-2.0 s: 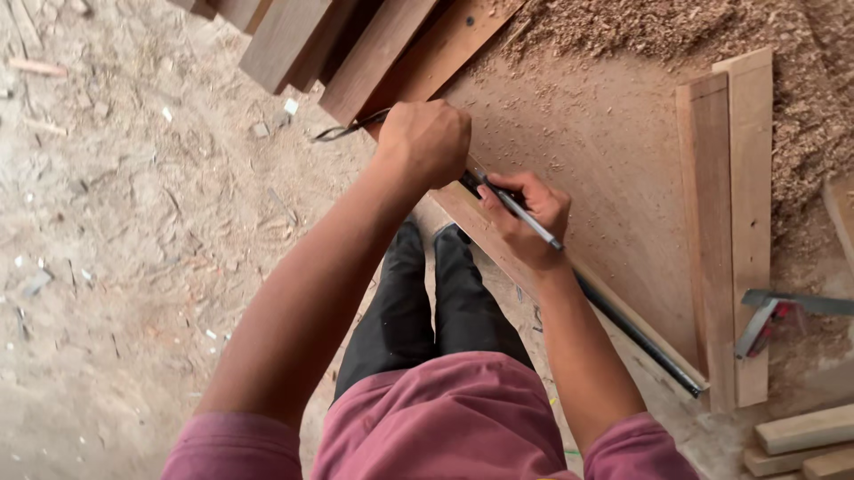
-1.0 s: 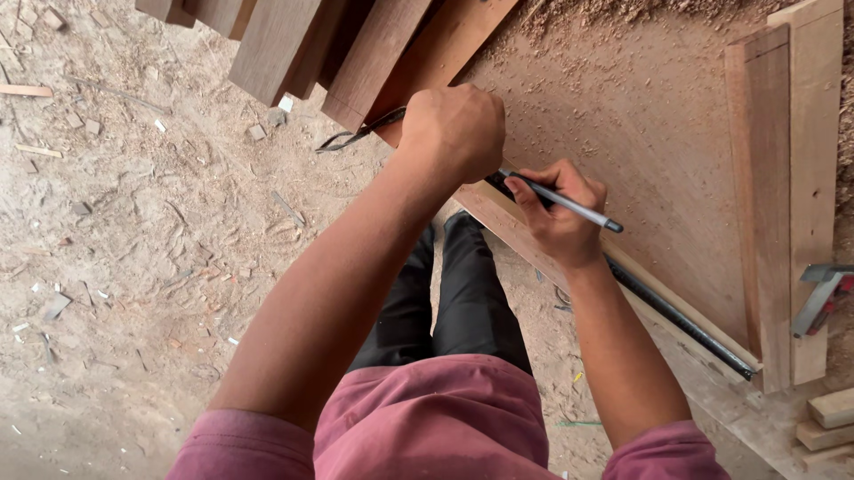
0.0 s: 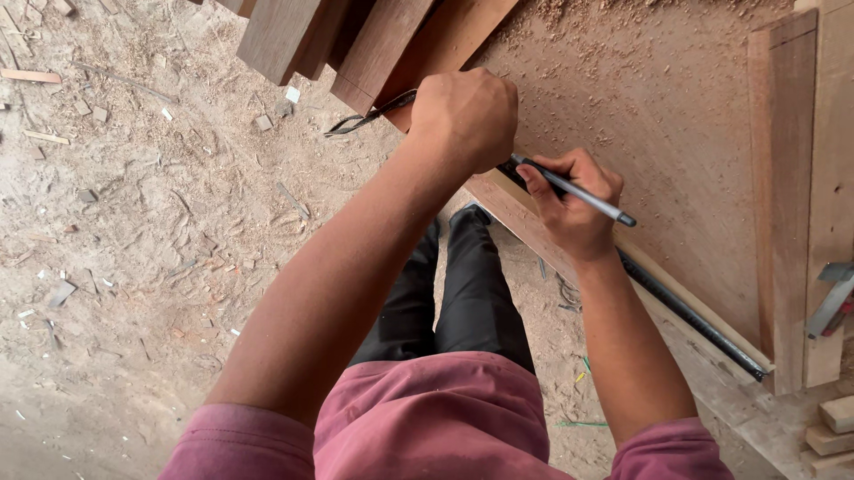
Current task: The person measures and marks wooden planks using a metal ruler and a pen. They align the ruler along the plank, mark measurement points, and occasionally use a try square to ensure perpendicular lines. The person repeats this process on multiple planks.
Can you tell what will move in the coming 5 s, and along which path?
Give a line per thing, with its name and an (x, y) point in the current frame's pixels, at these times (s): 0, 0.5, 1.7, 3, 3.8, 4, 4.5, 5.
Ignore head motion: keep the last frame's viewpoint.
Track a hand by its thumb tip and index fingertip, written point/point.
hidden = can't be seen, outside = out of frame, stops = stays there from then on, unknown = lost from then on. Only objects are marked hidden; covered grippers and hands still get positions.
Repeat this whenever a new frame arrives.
grey pen with black cap: (574, 189) (579, 191) (537, 230) (547, 238) (544, 371) (580, 376) (660, 313) (806, 259)
orange tape measure: (508, 167) (509, 168) (507, 170) (511, 171) (519, 362) (539, 358) (582, 330) (657, 183)
left hand: (479, 133)/(480, 135) (482, 138)/(483, 138) (478, 127)/(470, 142) (478, 132)/(475, 139) (502, 361)/(538, 298) (518, 349)/(553, 259) (599, 308)/(601, 222) (658, 142)/(658, 82)
right hand: (522, 165)/(542, 168) (525, 166)/(546, 170) (500, 198)/(524, 197) (508, 203)/(533, 196) (526, 366)/(537, 336) (580, 356)/(590, 326) (653, 325)/(669, 300) (797, 235)/(831, 257)

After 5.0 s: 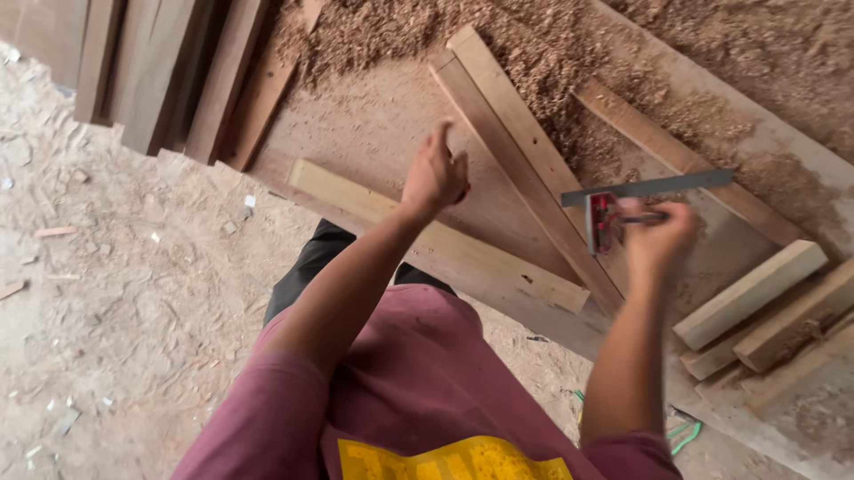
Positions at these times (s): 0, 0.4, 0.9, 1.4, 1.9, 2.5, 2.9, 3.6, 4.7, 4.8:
grey pen with black cap: (643, 219) (603, 227) (638, 334) (434, 242) (390, 250) (368, 205) (375, 198) (366, 200) (375, 204) (375, 204)
combination square with red head: (614, 200) (609, 197) (387, 269) (262, 243) (259, 235) (238, 197) (242, 191) (229, 186) (209, 194) (209, 192)
left hand: (467, 156)/(451, 118) (418, 221)/(409, 195) (414, 273)/(358, 214) (353, 247)/(343, 211) (352, 229)/(341, 210) (333, 206)/(316, 187) (345, 207)/(336, 202) stops
right hand: (627, 202)/(659, 212) (595, 217)/(630, 195) (580, 274)/(630, 264) (394, 229)/(397, 226) (369, 239)/(371, 230) (354, 208)/(350, 185) (368, 193)/(358, 173) (357, 198)/(346, 180) stops

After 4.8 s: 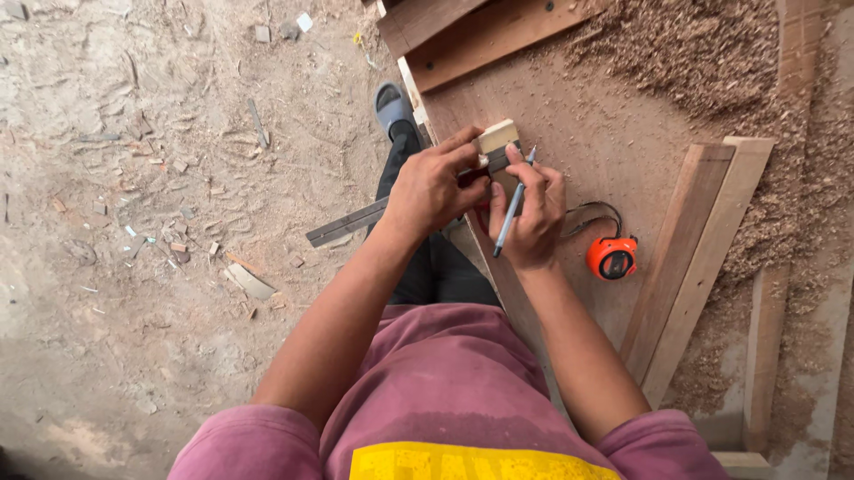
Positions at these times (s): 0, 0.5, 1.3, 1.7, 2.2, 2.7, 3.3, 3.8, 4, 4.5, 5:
grey pen with black cap: (514, 204) (511, 204) (508, 205) (513, 206) (580, 131) (542, 112) (555, 105) (619, 130) (588, 136) (555, 126) (569, 124)
right hand: (497, 182)/(512, 161) (494, 181)/(511, 166) (491, 180)/(509, 168) (498, 183)/(514, 170) (537, 123)/(527, 134) (505, 123)/(503, 141) (518, 113)/(509, 135) (589, 110)/(566, 116) (559, 122)/(538, 134) (517, 125)/(513, 143) (541, 119)/(529, 137)

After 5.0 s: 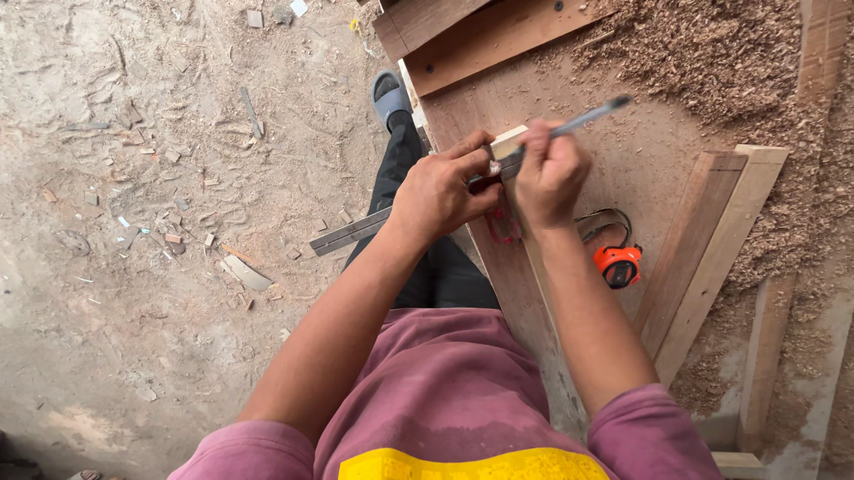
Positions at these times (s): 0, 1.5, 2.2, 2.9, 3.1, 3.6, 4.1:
grey pen with black cap: (574, 124) (544, 313) (658, 321) outside (463, 60) (723, 75) (588, 344)
combination square with red head: (483, 184) (401, 236) (472, 220) (313, 236) (336, 210) (222, 71) (458, 179)
pale yellow wooden plank: (540, 269) (573, 299) (734, 340) (767, 382) stops
reddish-brown wooden plank: (427, 21) (427, 21) (427, 21) outside outside outside (632, 352)
left hand: (495, 188)/(485, 176) (393, 230)/(388, 225) (472, 211)/(458, 197) (313, 197)/(333, 190) (354, 142)/(356, 108) outside (519, 135)/(527, 120)
right hand: (544, 119)/(531, 137) (536, 294)/(556, 286) (648, 293)/(680, 301) outside (453, 24)/(440, 14) (671, 22)/outside (573, 320)/(602, 330)

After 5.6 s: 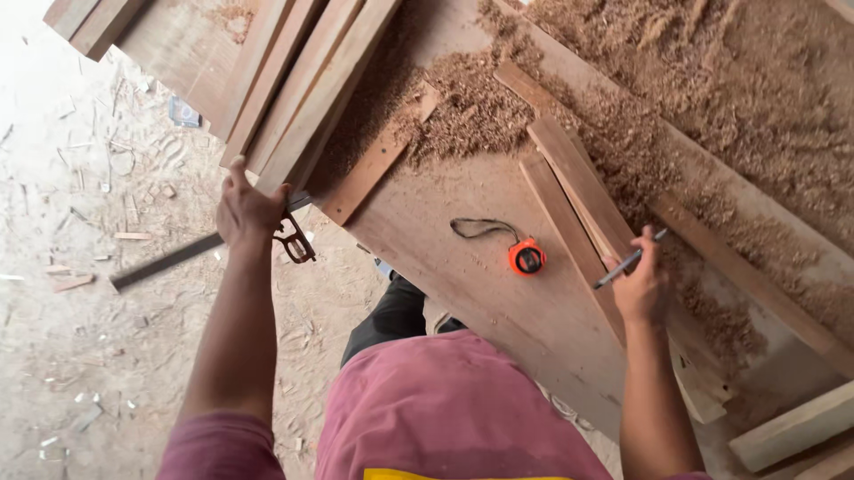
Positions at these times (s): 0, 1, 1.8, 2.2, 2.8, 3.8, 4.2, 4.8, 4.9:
grey pen with black cap: (628, 260) (490, 237) (505, 319) (524, 341) (540, 298) (605, 447) (642, 463) (604, 407) (603, 406)
orange tape measure: (526, 257) (526, 257) (526, 257) (526, 257) (546, 280) (543, 401) (514, 359) (550, 342) (549, 345)
combination square with red head: (274, 224) (291, 311) (385, 300) (437, 332) (435, 188) (458, 209) stops
reddish-brown wooden plank: (617, 243) (684, 235) stops
greyish-tan wooden plank: (331, 91) (455, 162) (491, 297) stops
left hand: (287, 190)/(239, 162) (330, 283)/(314, 253) (406, 259)/(398, 261) (467, 297)/(455, 293) (523, 208)/(512, 181) (547, 428)/(563, 394) (526, 369)/(512, 359) (542, 335)/(537, 337) (541, 336)/(535, 336)
right hand: (604, 257)/(635, 240) (469, 248)/(483, 209) (494, 310)/(500, 290) (500, 327)/(514, 305) (526, 285)/(567, 273) (563, 411)/(585, 409) (616, 419)/(636, 427) (612, 384)/(624, 396) (610, 382)/(625, 393)

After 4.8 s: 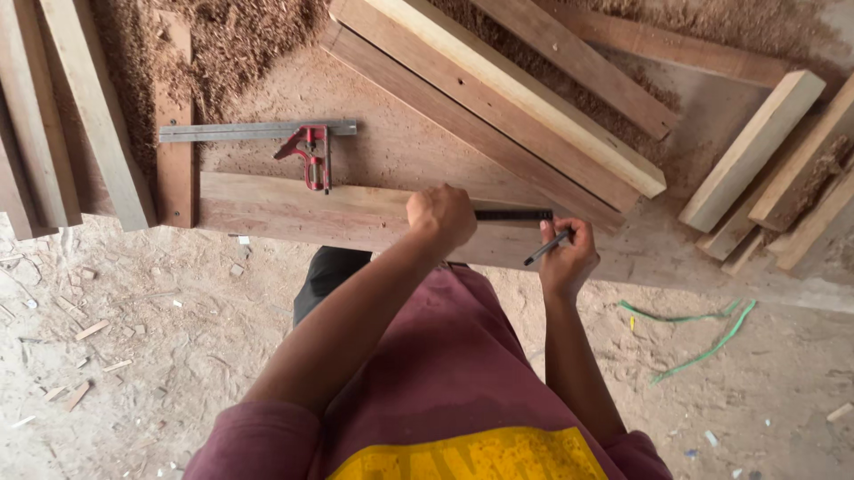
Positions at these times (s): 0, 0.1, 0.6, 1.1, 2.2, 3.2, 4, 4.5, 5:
grey pen with black cap: (547, 247) (544, 246) (489, 235) (425, 219) (433, 243) (317, 140) (315, 57) outside (372, 224)
orange tape measure: (474, 215) (474, 218) (402, 254) (356, 260) (303, 254) stops
combination square with red head: (296, 136) (296, 136) (296, 136) (296, 136) (296, 136) (279, 114) (276, 80) outside (261, 217)
greyish-tan wooden plank: (374, 207) (374, 207) (374, 207) (374, 207) (194, 286) (285, 234) (279, 247) (317, 242) (325, 241)
left hand: (457, 213)/(456, 218) (456, 215)/(454, 218) (403, 254)/(409, 248) (350, 250)/(347, 244) outside (234, 219)/(222, 200) (243, 232)/(243, 206) (257, 215)/(217, 178) (310, 245)/(236, 178)
right hand: (545, 221)/(560, 226) (542, 221)/(559, 223) (469, 223)/(471, 190) (412, 226)/(416, 189) (382, 238)/(388, 205) (292, 148)/(308, 105) (288, 83)/(313, 53) outside (302, 188)/(328, 184)

